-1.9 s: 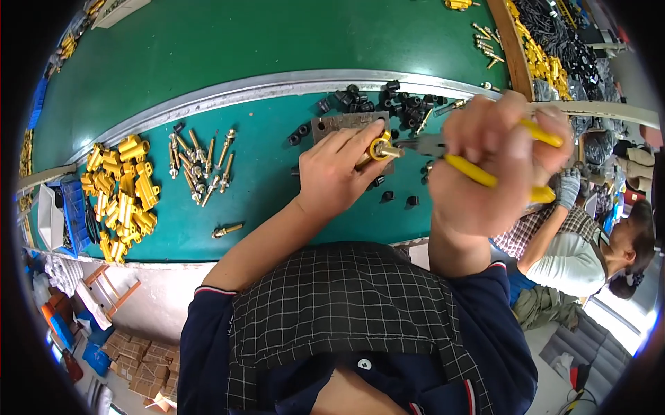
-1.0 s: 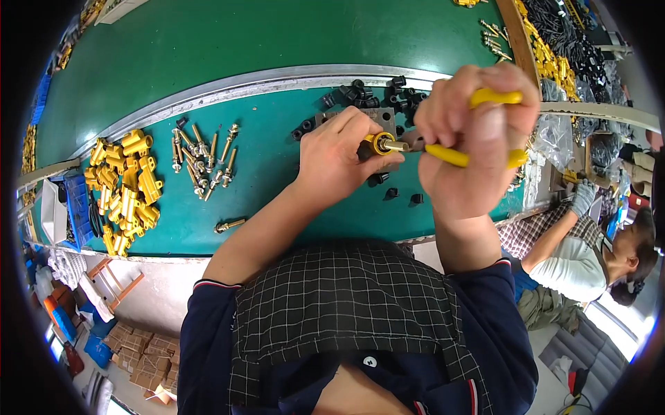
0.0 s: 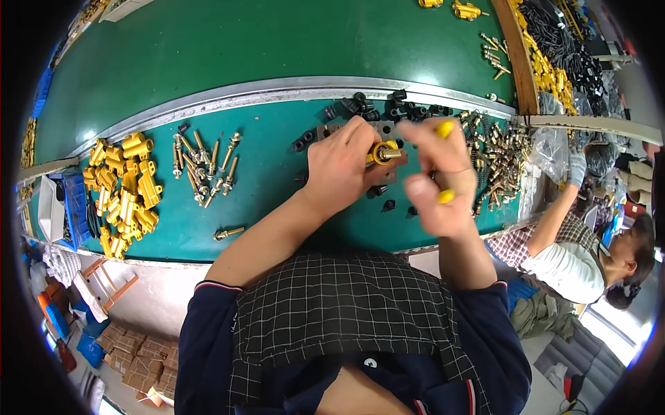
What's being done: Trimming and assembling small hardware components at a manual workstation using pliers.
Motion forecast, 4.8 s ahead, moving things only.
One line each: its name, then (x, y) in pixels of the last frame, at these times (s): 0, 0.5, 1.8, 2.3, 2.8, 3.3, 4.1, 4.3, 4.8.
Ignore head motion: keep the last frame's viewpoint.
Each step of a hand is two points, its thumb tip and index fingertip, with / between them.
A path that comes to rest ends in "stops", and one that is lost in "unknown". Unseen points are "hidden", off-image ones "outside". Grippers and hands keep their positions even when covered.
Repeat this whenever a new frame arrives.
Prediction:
yellow-handled pliers: (444, 161) (415, 204) (415, 117) (445, 127) (400, 142) (466, 141) (469, 156) (480, 142) (445, 87)
gold cylinder body with rod: (383, 154) (379, 158) (378, 162) (378, 159) (376, 152) (381, 147) (381, 144) (348, 147) (295, 57)
black rubber cap: hidden hidden (397, 111) (410, 128) (385, 154) (382, 149) (386, 147) (355, 148) hidden
left hand: (399, 160)/(372, 147) (391, 160)/(368, 151) (393, 167)/(368, 152) (388, 166)/(367, 149) (381, 162)/(370, 145) (368, 157)/(367, 147) (368, 155)/(369, 142) (351, 152)/(358, 134) (313, 25)/(316, 36)
right hand: (408, 173)/(403, 132) (381, 210)/(381, 164) (409, 119)/(404, 102) (412, 140)/(414, 119) (389, 168)/(393, 146) (550, 173)/(526, 68) (500, 194)/(512, 91) (527, 188)/(546, 81) (441, 99)/(452, 62)

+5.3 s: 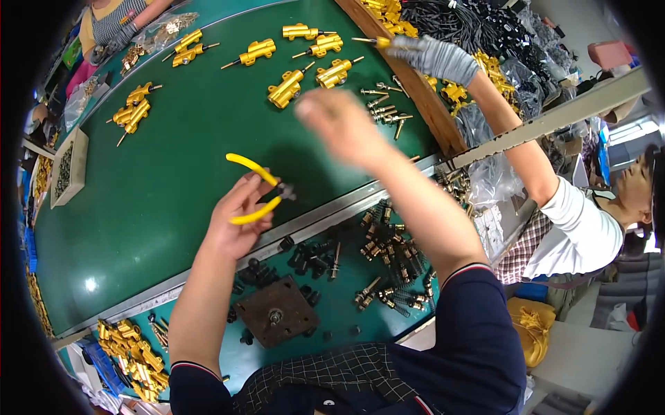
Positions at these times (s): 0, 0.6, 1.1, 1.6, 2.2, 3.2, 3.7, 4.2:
yellow-handled pliers: (260, 190) (236, 197) (227, 209) (206, 220) (228, 220) stops
bunch of metal push rods: (386, 108) (376, 102) (368, 121) (202, 253) (217, 262) (176, 289) (175, 297) (175, 297)
metal push rod: hidden hidden hidden (388, 158) (392, 137) (380, 167) (284, 246) (168, 343)
left hand: (247, 176)/(264, 171) (230, 184)/(242, 176) (221, 193)/(231, 192) (199, 214)/(233, 201) (186, 242)/(214, 229) (195, 295)/(171, 284) (203, 334)/(196, 333) (172, 337)/(161, 332)
right hand: (298, 116)/(304, 98) (372, 94)/(383, 76) (361, 121)/(364, 111) (217, 259)/(210, 241) (396, 131)/(404, 126) (377, 140)/(398, 139) (215, 249)/(237, 243) (190, 295)/(193, 289)

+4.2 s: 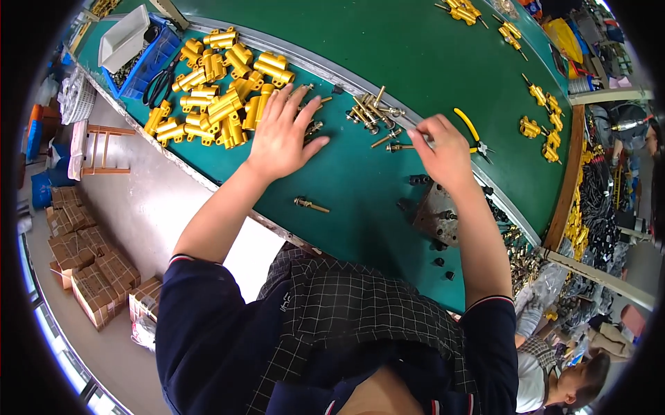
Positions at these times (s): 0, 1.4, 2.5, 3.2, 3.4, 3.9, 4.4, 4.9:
yellow-handled pliers: (473, 138) (457, 128) (504, 287) (486, 293) (487, 292) (482, 290) (488, 278) (479, 250)
gold cylinder body: hidden hidden (398, 103) (473, 216) (476, 210) (468, 217) (475, 221) (475, 221)
metal push rod: (400, 147) (400, 147) (400, 147) (400, 147) (400, 147) (400, 147) (400, 146) (466, 221)
left hand: (315, 126)/(318, 111) (364, 150)/(378, 128) (389, 108)/(397, 93) (455, 219)/(464, 199) (457, 212)/(463, 191) (446, 222)/(452, 204) (388, 140)/(389, 135) (464, 230)/(473, 224)
right hand: (412, 132)/(422, 134) (468, 145)/(466, 137) (517, 297)/(510, 245) (481, 307)/(483, 251) (480, 306)/(485, 250) (470, 308)/(476, 249) (481, 297)/(485, 234) (454, 245)/(480, 229)

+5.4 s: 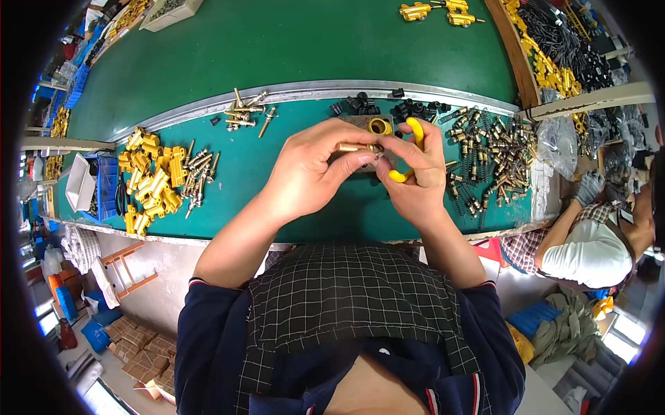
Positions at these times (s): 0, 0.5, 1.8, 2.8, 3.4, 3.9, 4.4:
yellow-handled pliers: (408, 151) (468, 132) (422, 115) (458, 167) (430, 116) (388, 114) (448, 106)
metal push rod: (361, 148) (336, 150) (323, 159) (351, 176) (337, 162) (332, 162) (361, 134)
metal piston with spring: hidden hidden hidden (455, 173) (398, 116) (386, 122) (375, 129)
left hand: (369, 157)/(370, 141) (345, 157)/(345, 148) (334, 168)/(331, 154) (356, 186)/(357, 173) (337, 173)/(343, 156) (337, 170)/(342, 155) (365, 146)/(365, 130)
right hand: (379, 161)/(385, 132) (461, 138)/(459, 119) (391, 133)/(389, 120) (462, 182)/(461, 166) (399, 126)/(398, 109) (368, 128)/(365, 106) (488, 100)/(469, 33)

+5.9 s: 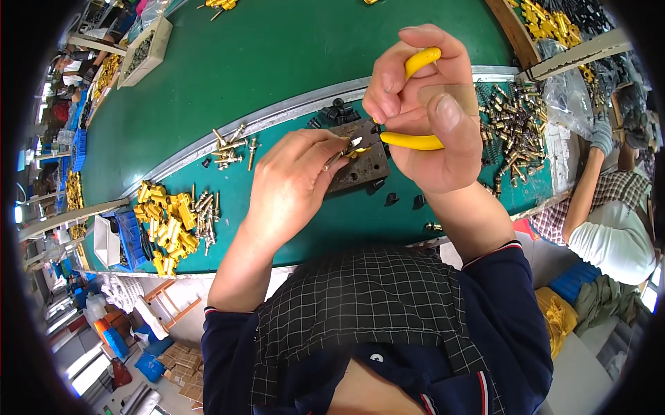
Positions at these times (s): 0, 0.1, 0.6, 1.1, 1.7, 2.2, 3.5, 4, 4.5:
yellow-handled pliers: (397, 116) (397, 117) (405, 121) (375, 119) (331, 126) (326, 128) (335, 119) (346, 98) (340, 107)
metal push rod: (337, 158) (335, 158) (336, 156) (336, 144) (331, 137) (334, 140) (334, 141) (335, 142) (333, 155)
left hand: (341, 161)/(340, 145) (341, 164)/(339, 146) (340, 161)/(339, 145) (337, 154)/(332, 136) (331, 140)/(329, 124) (332, 144)/(327, 128) (332, 144)/(327, 132) (334, 145)/(328, 135) (330, 159)/(330, 151)
right hand: (447, 106)/(396, 21) (431, 106)/(404, 24) (444, 115)/(429, 28) (360, 140)/(337, 38) (300, 118)/(283, 57) (296, 112)/(268, 67) (313, 108)/(296, 59) (313, 81)/(309, 40) (306, 81)/(306, 45)

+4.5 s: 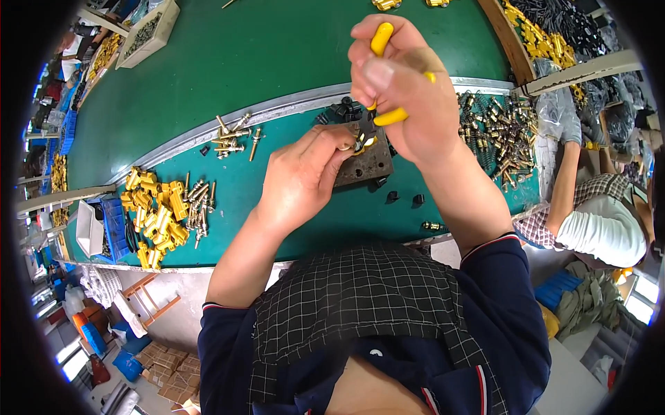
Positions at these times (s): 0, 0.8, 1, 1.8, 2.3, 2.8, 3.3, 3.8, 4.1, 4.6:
yellow-handled pliers: (381, 95) (395, 106) (397, 98) (409, 93) (407, 97) (395, 106) (384, 109) (384, 106) (375, 104) (366, 94)
metal push rod: (350, 146) (362, 129) (359, 125) (356, 126) stops
right hand: (358, 66)/(353, 35) (376, 100)/(378, 57) (381, 77)/(379, 36) (440, 52)/(412, 19) (411, 69)/(398, 32) (360, 95)/(357, 45) (352, 99)/(342, 51) (357, 97)/(369, 105) (346, 97)/(344, 66) (328, 98)/(326, 63)

